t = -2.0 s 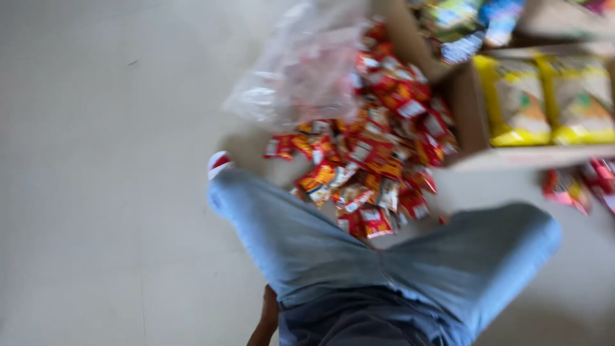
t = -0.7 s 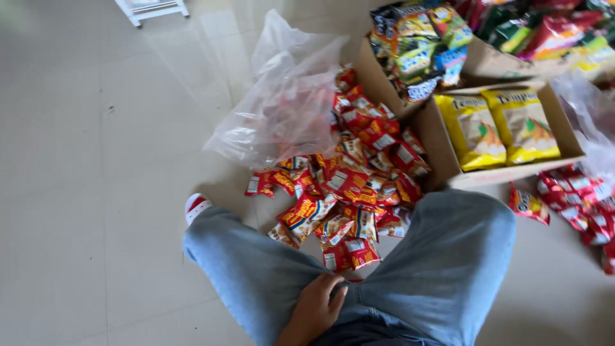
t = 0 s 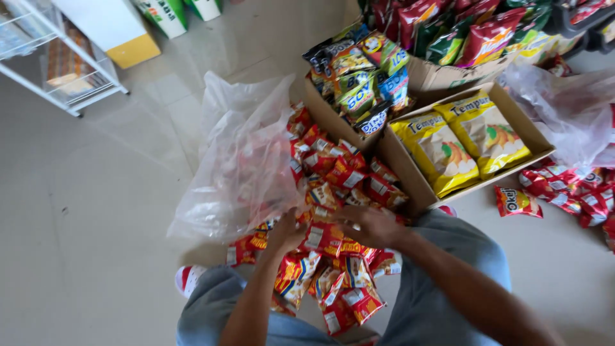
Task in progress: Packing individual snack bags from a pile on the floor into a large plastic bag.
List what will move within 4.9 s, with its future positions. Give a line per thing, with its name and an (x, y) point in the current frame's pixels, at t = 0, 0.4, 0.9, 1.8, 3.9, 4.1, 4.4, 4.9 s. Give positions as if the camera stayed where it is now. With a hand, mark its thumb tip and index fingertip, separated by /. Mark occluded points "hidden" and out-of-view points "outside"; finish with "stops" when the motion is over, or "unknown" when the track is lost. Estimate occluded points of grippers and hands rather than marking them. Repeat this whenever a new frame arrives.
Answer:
large translucent plastic bag: (240, 163) (240, 163) (240, 163) (244, 155) hidden (269, 201) (260, 206) (267, 236)
left hand: (306, 223)/(298, 211) (297, 214)/(280, 204) (312, 226)/(308, 220) (283, 204)/(278, 203) unknown
right hand: (347, 240)/(338, 229) (337, 249)/(332, 237) stops

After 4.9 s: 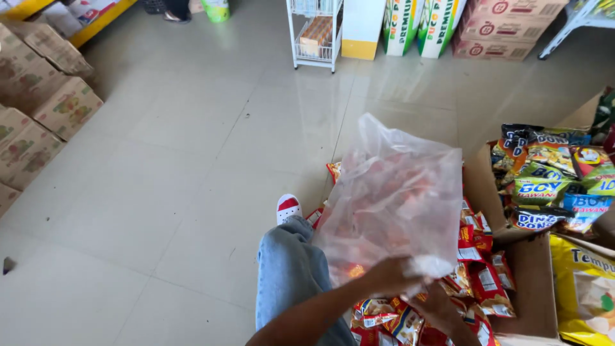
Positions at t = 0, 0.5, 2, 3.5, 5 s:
large translucent plastic bag: (394, 207) (402, 201) (403, 204) (378, 239) (411, 253)
left hand: (419, 271)/(414, 259) (411, 272)/(413, 270) (375, 235)/(376, 239) (302, 227)/(294, 219) (309, 236)/(318, 236)
right hand: (409, 295)/(417, 280) (467, 287)/(462, 278) (414, 292)/(444, 256) (451, 326)/(450, 306) (548, 314)/(538, 306)

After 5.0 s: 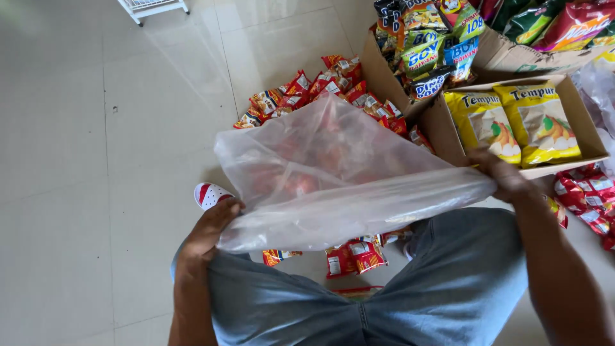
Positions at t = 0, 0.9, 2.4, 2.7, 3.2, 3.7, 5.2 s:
large translucent plastic bag: (336, 178) (343, 173) (340, 173) (341, 172) (335, 170) (331, 174) (270, 177)
left hand: (238, 209)/(248, 203) (235, 194)/(246, 196) (272, 208)/(256, 197) (269, 209)/(250, 199) (262, 205)/(254, 204) (255, 199)/(257, 199) (199, 181)/(204, 180)
right hand: (456, 172)/(448, 169) (452, 160)/(447, 170) (442, 150)/(442, 162) (445, 147)/(442, 156) (445, 151)/(442, 153) (424, 169)/(432, 142) (365, 202)/(366, 166)

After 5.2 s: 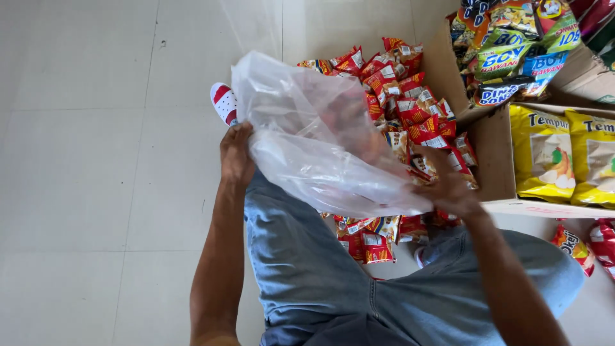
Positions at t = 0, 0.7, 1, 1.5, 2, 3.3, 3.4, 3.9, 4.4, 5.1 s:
large translucent plastic bag: (317, 139) (333, 92) (349, 92) (371, 137) (372, 147) (373, 198) (374, 194) (366, 177) (354, 180) (380, 178)
left hand: (247, 124)/(252, 125) (344, 177)/(324, 160) (351, 160)/(346, 147) (249, 139)/(263, 152) (275, 117)/(281, 123) (247, 188)/(258, 195) (250, 187)/(260, 195) (255, 152)/(263, 147) (313, 204)/(309, 202) (270, 188)/(279, 180)
right hand: (407, 188)/(418, 152) (363, 157)/(370, 145) (378, 172)/(382, 171) (516, 159)/(492, 154) (399, 182)/(427, 131) (507, 168)/(490, 170) (504, 169)/(491, 169) (388, 188)/(392, 162) (401, 181)/(398, 170) (499, 154)/(471, 154)

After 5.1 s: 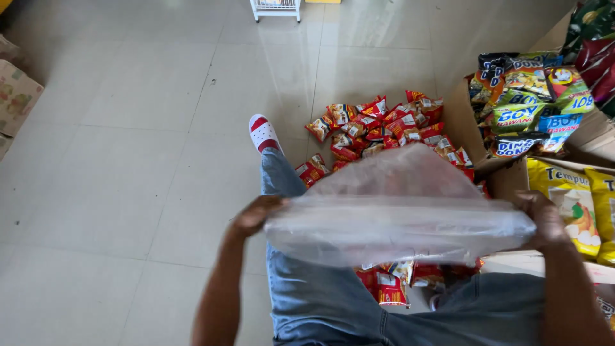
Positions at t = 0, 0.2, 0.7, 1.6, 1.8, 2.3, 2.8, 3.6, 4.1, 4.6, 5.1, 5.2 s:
large translucent plastic bag: (396, 211) (378, 201) (361, 190) (363, 177) (369, 198) (378, 201) (369, 184) (392, 202) (378, 174) (400, 139) (396, 158) (389, 182)
left hand: (291, 208)/(300, 203) (283, 190)/(285, 199) (319, 145)/(317, 149) (341, 185)/(341, 187) (308, 191)/(318, 195) (268, 179)/(279, 184) (306, 180)/(304, 183) (302, 188)/(299, 195) (308, 146)/(303, 148) (290, 168)/(281, 145) (319, 185)/(327, 181) (279, 184)/(294, 172)
right hand: (516, 200)/(488, 199) (499, 195)/(488, 197) (376, 210)/(385, 172) (399, 181)/(389, 183) (445, 172)/(431, 179) (486, 195)/(480, 198) (383, 230)/(391, 195) (492, 217)/(483, 215) (466, 205)/(477, 184) (449, 154)/(442, 145) (471, 186)/(450, 184) (503, 201)/(481, 206)

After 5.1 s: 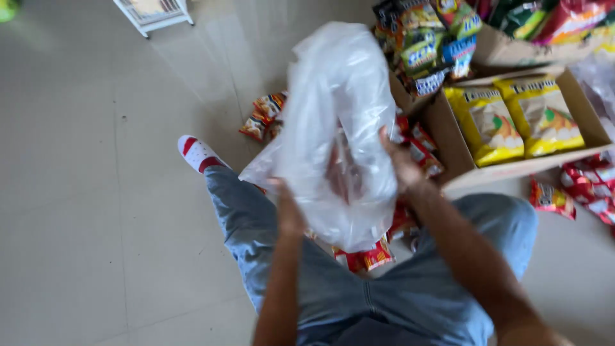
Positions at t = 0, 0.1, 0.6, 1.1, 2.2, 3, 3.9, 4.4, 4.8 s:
large translucent plastic bag: (336, 135) (338, 159) (305, 181) (296, 154) (339, 166) (330, 170) (291, 207) (280, 227) (264, 206)
left hand: (274, 185)/(283, 178) (234, 199)/(245, 181) (165, 179)/(201, 175) (219, 168)/(212, 152) (274, 200)/(272, 199) (307, 190)/(302, 181) (325, 252)/(316, 243) (307, 261)/(296, 251) (278, 256)/(274, 246)
right hand: (408, 138)/(391, 142) (439, 141)/(425, 152) (422, 145)/(419, 140) (341, 131)/(338, 126) (392, 139)/(391, 130) (409, 150)/(403, 143) (347, 168)/(338, 164) (313, 183)/(306, 180) (314, 181)/(305, 176)

